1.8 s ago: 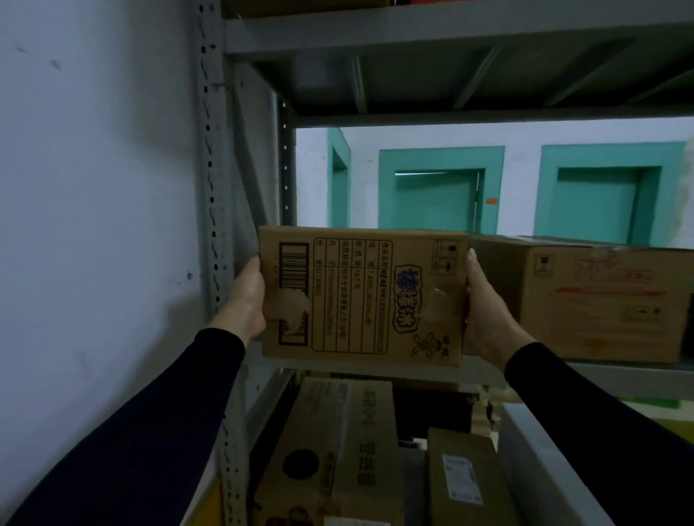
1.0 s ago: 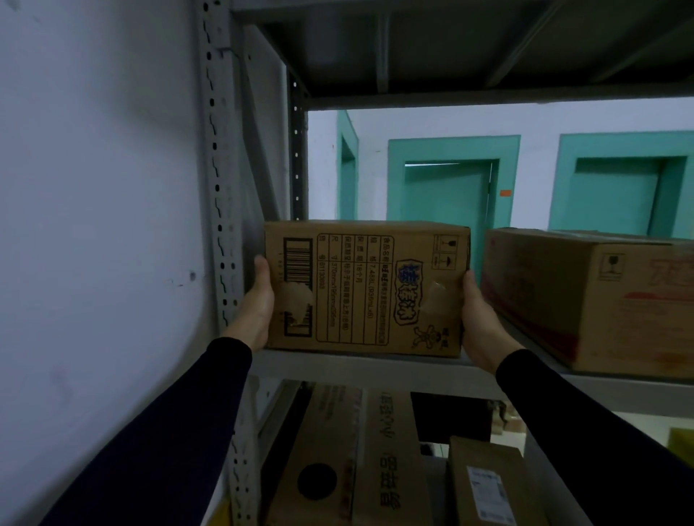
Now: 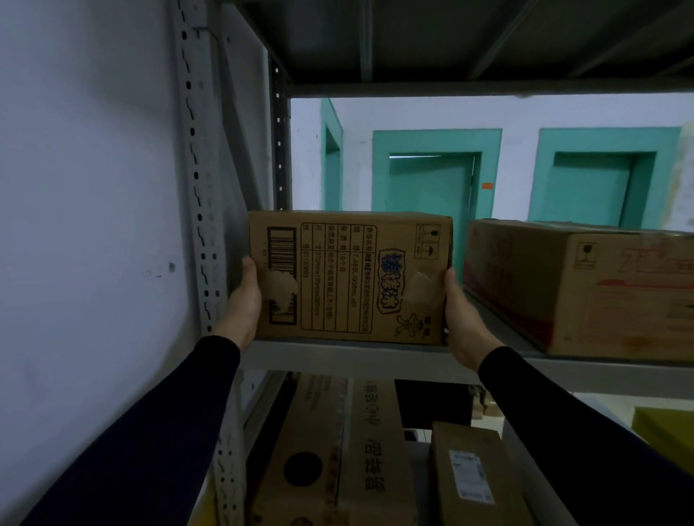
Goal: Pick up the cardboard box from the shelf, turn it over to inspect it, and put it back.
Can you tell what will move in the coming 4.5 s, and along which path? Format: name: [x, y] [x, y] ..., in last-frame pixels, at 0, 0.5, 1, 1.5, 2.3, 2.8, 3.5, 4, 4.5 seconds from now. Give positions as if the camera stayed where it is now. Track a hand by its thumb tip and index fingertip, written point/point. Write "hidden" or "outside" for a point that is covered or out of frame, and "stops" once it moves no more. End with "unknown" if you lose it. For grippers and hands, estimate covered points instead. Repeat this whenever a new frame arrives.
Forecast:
cardboard box with blue logo: [350, 278] [367, 274] stops
long cardboard box with black circles: [336, 456] [336, 456] [336, 456] [336, 470] outside hidden hidden hidden hidden
left hand: [246, 254]/[268, 272] [250, 360]/[259, 373] [273, 464]/[252, 471] [280, 479]/[263, 496] outside unknown
right hand: [451, 266]/[424, 276] [414, 386]/[412, 392] [406, 481]/[428, 480] [392, 493]/[394, 500] outside outside outside outside outside

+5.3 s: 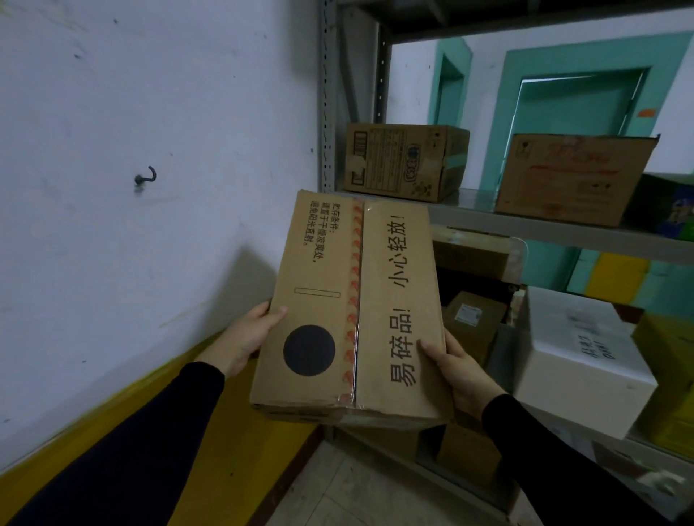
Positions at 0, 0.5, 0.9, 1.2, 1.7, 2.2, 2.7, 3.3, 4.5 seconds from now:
long cardboard box with black circles: [356, 308] [356, 302] [353, 317] [355, 330] [363, 315] [364, 356] [360, 340] [365, 318] [355, 337]
left hand: [290, 305]/[294, 301] [295, 299]/[285, 298] [293, 301]/[284, 308] [299, 307]/[290, 300] [309, 278]/[299, 271] [307, 285]/[304, 275] [268, 290]/[280, 306] [291, 287]/[301, 285] [280, 280]/[290, 300]
right hand: [419, 343]/[428, 325] [421, 345]/[430, 323] [426, 314]/[436, 313] [439, 300]/[434, 297] [435, 302]/[447, 282] [439, 302]/[445, 288] [445, 303]/[429, 320] [457, 303]/[429, 315] [461, 291]/[413, 318]

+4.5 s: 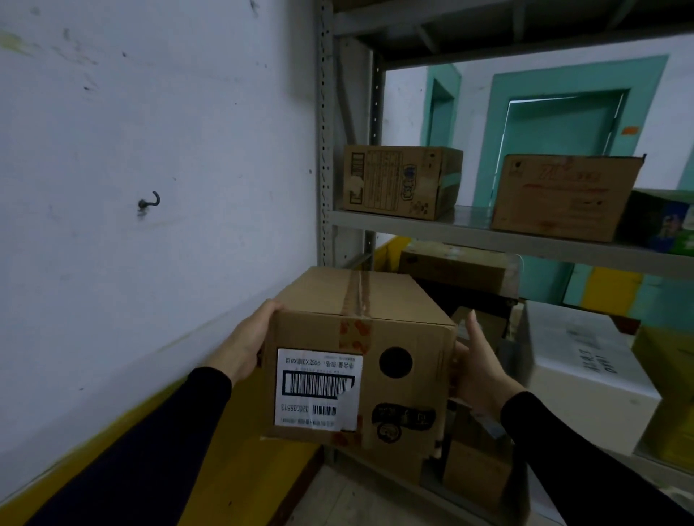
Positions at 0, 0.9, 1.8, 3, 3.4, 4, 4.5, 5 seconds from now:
long cardboard box with black circles: [360, 358] [358, 329] [362, 344] [377, 329] [380, 313] [378, 308] [371, 285] [357, 332]
left hand: [285, 301]/[295, 321] [285, 331]/[288, 331] [287, 307]/[297, 319] [315, 299]/[313, 299] [327, 319]/[328, 308] [322, 314]/[324, 306] [268, 293]/[282, 316] [266, 308]/[274, 324]
right hand: [465, 310]/[417, 337] [437, 347]/[425, 356] [458, 329]/[433, 337] [439, 340]/[438, 349] [406, 352]/[425, 340] [413, 349]/[429, 335] [462, 330]/[451, 327] [449, 350]/[440, 357]

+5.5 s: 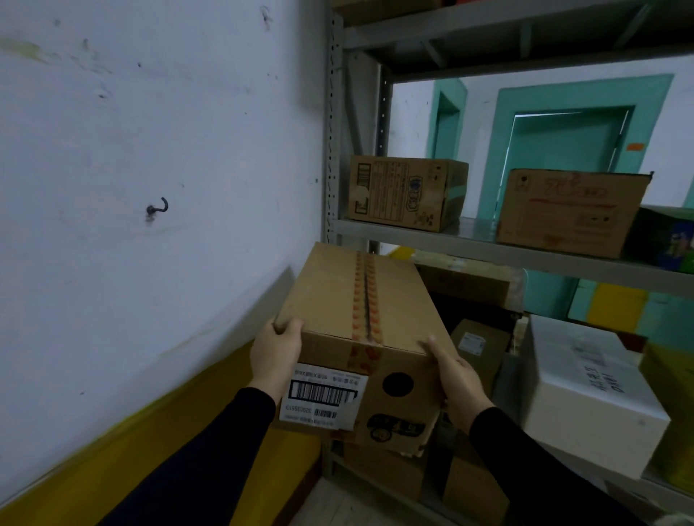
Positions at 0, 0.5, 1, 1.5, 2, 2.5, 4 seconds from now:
long cardboard box with black circles: [362, 347] [361, 341] [357, 341] [350, 340] [359, 329] [356, 370] [389, 367]
left hand: [301, 315]/[299, 326] [279, 333]/[286, 344] [281, 320]/[288, 333] [300, 323]/[303, 325] [313, 324]/[316, 316] [315, 303]/[319, 308] [349, 311]/[349, 320]
right hand: [428, 333]/[434, 353] [447, 343]/[448, 362] [443, 353]/[445, 368] [413, 321]/[399, 331] [404, 361]/[404, 353] [412, 361]/[414, 366] [467, 342]/[459, 357]

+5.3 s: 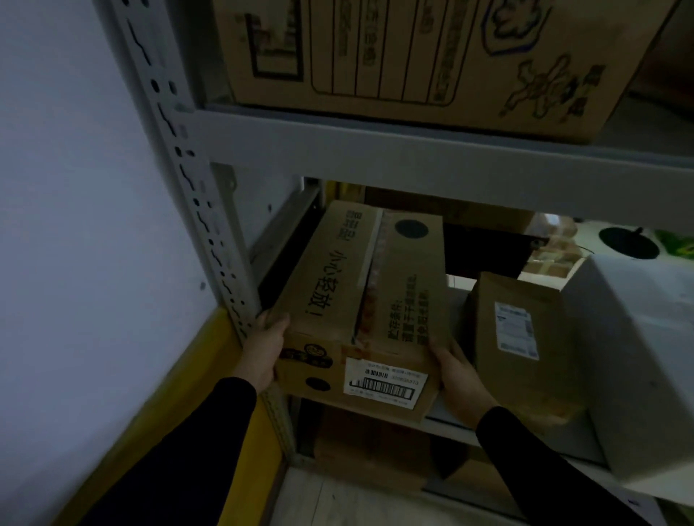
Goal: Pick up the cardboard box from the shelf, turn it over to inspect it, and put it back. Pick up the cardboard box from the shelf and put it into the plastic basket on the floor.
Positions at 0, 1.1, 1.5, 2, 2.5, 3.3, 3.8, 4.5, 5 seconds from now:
small taped cardboard box with white label: [523, 347] [523, 347] [523, 347] [512, 349] [504, 350] [610, 427] outside outside [588, 520]
left hand: [291, 307]/[275, 307] [290, 300]/[269, 303] [442, 285]/[417, 286] [499, 348]/[488, 357] [491, 357]/[475, 358] [639, 420]/[591, 409] outside outside outside
right hand: [428, 337]/[434, 330] [459, 335]/[462, 340] [558, 354]/[560, 354] [587, 373]/[594, 385] [565, 375]/[553, 379] outside outside outside outside

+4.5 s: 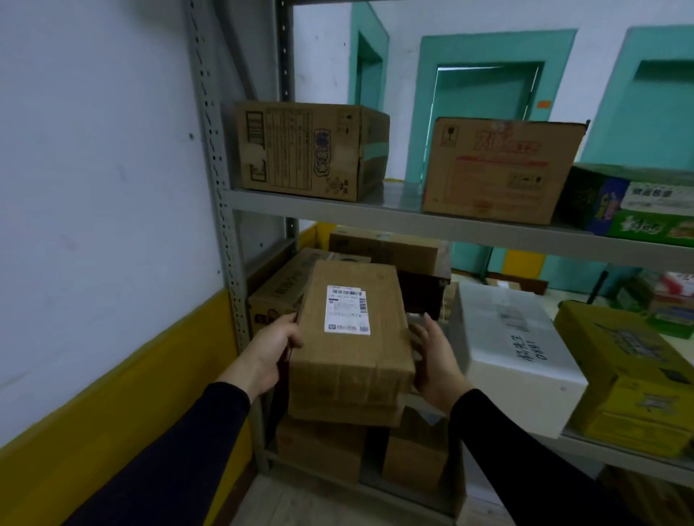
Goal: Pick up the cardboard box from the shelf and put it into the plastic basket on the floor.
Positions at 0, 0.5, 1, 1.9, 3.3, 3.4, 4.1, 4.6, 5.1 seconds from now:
small taped cardboard box with white label: [350, 342] [349, 326] [342, 333] [345, 345] [262, 335] [243, 349] hidden hidden hidden
left hand: [307, 340]/[317, 320] [302, 355]/[299, 314] [265, 271]/[298, 296] [292, 351]/[307, 333] [175, 349]/[169, 349] [156, 371]/[148, 360] unknown
right hand: [418, 313]/[401, 327] [392, 331]/[399, 316] [399, 345]/[395, 346] [372, 335]/[365, 351] [336, 306]/[350, 301] [323, 316]/[335, 313] unknown

